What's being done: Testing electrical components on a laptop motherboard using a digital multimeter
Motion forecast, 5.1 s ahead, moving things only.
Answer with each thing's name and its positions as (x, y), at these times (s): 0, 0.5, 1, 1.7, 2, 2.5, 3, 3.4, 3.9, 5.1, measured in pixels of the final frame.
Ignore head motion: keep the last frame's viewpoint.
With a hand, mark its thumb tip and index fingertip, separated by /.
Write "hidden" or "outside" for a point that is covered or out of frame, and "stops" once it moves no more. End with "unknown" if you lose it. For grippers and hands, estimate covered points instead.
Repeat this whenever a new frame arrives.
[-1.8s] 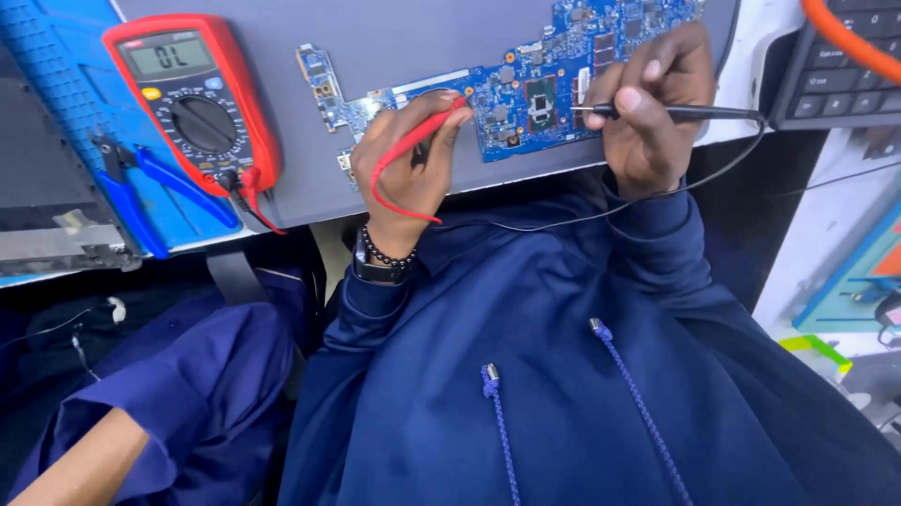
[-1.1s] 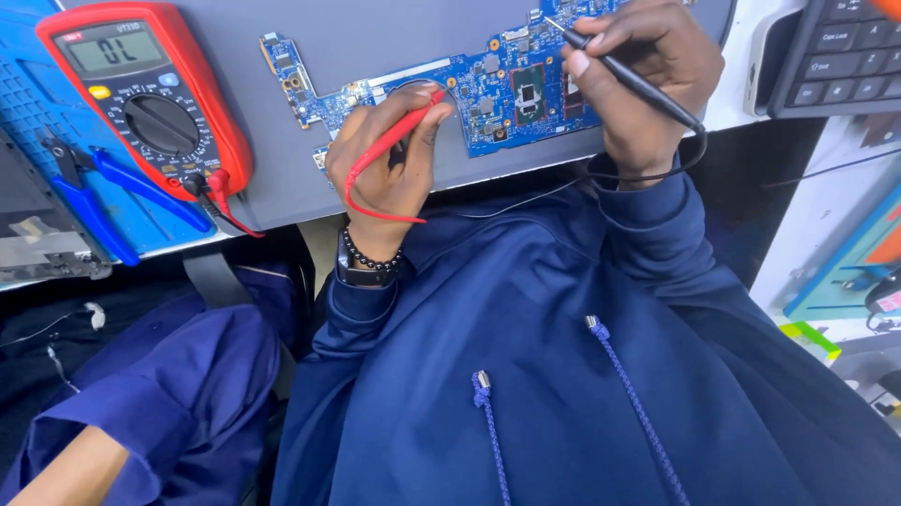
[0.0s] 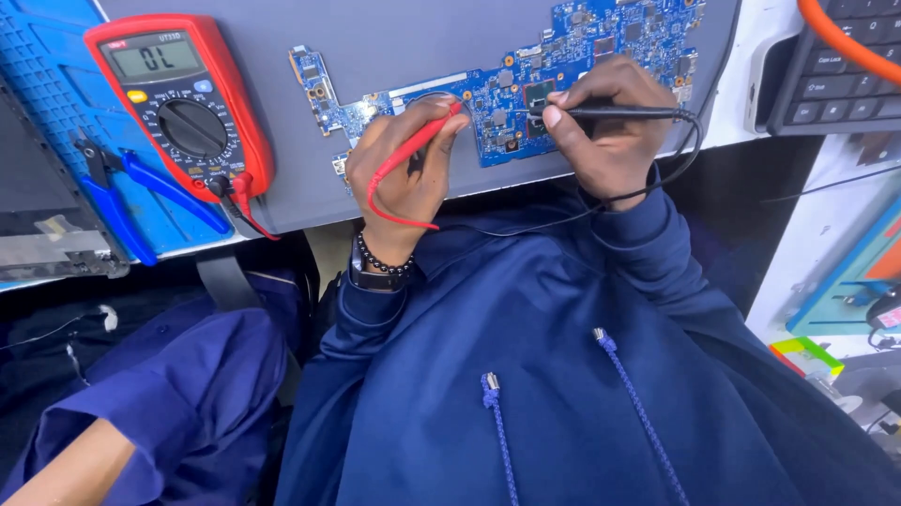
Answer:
right hand: (550, 100)/(567, 102) (545, 102)/(562, 104) (544, 101)/(563, 104) (544, 105)/(562, 103) (546, 101)/(564, 103) (545, 105)/(563, 103) (545, 102)/(561, 103) (546, 116)/(560, 115) stops

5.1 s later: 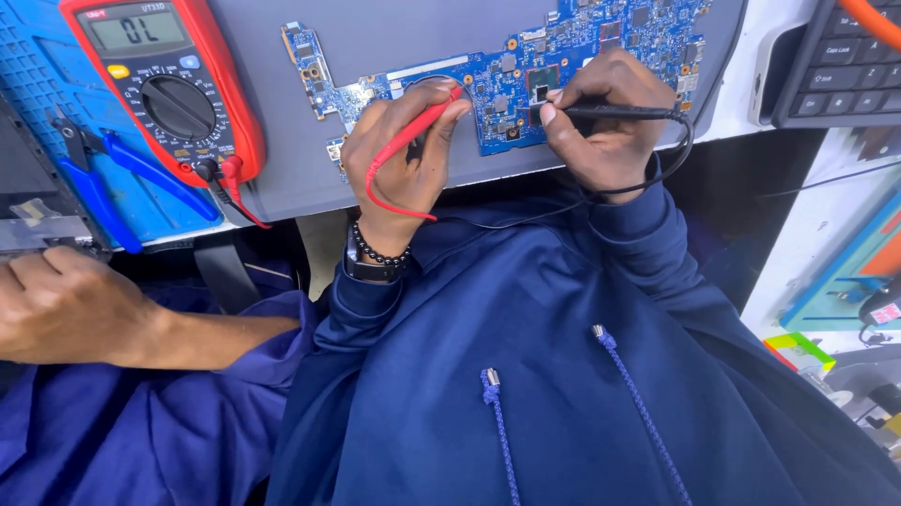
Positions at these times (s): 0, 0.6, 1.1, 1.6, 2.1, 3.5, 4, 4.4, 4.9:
right hand: (546, 101)/(561, 100) (548, 100)/(561, 103) (547, 98)/(562, 101) (548, 100)/(562, 103) (547, 102)/(560, 103) (546, 84)/(564, 84) stops

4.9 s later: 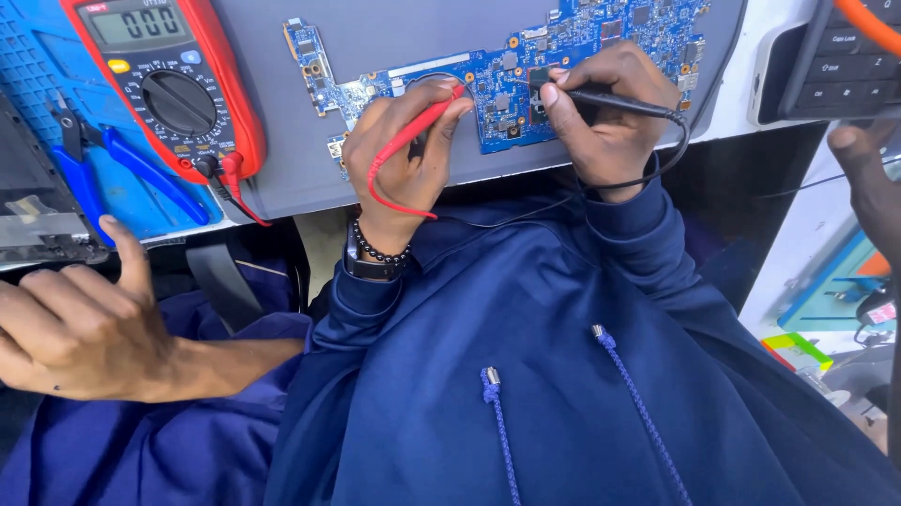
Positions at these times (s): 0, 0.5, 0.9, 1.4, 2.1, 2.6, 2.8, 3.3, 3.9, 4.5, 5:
black multimeter probe: (602, 98) (602, 98) (604, 98) (604, 98) (603, 98) (602, 99) (602, 99) (601, 100) (668, 90) (709, 20) (690, 33)
right hand: (547, 78)/(568, 83) (547, 80)/(566, 84) (549, 80)/(570, 82) (549, 79)/(568, 83) (547, 80)/(566, 84) (546, 79)/(567, 84) (547, 78)/(566, 85) (545, 80)/(565, 84) (619, 72)/(643, 68) (662, 14)/(684, 5) (636, 17)/(657, 18)

